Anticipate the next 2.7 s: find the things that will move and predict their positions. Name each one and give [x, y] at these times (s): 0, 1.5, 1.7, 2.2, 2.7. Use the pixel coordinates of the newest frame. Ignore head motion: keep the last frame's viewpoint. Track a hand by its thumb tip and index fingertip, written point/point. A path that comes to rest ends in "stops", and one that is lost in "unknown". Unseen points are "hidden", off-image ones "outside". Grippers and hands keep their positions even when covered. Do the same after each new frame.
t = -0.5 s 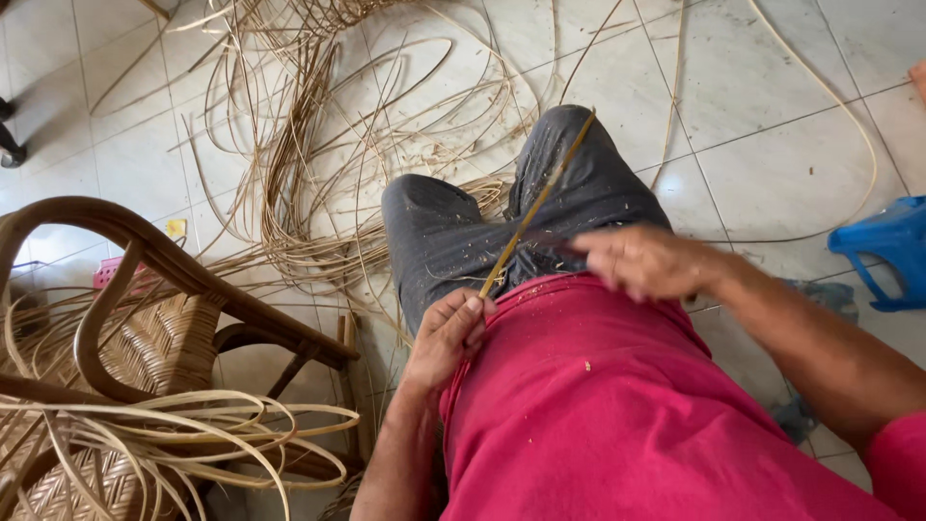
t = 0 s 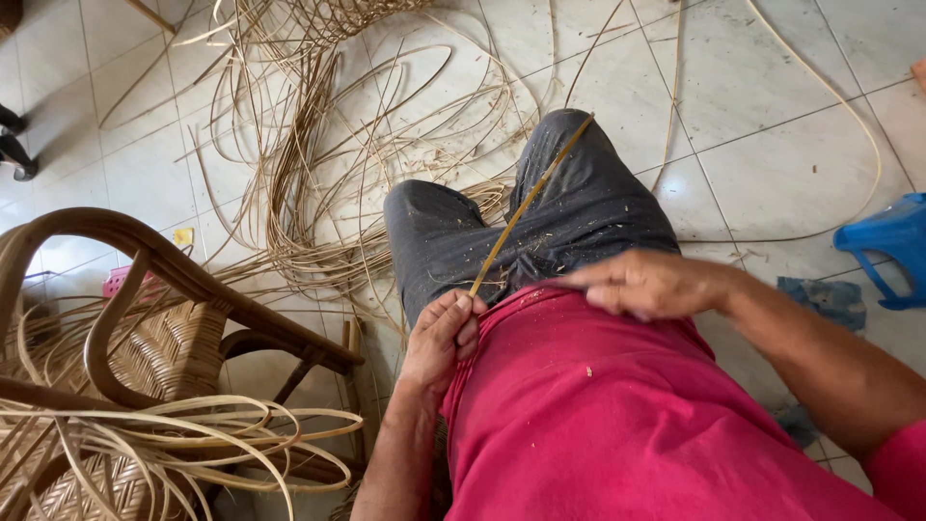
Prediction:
black-handled knife: [593, 284] [589, 269] [609, 246] [602, 192] [746, 133]
long thin rattan strip: [530, 201] [553, 213] [548, 212] [566, 229] [761, 209]
left hand: [467, 298]/[485, 309] [506, 313]/[524, 316] [497, 316]/[516, 321] [517, 334]/[537, 332] [610, 318]/[610, 324]
right hand: [594, 298]/[566, 284] [606, 277]/[580, 264] [620, 249]/[596, 239] [606, 200]/[582, 199] [744, 137]/[718, 135]

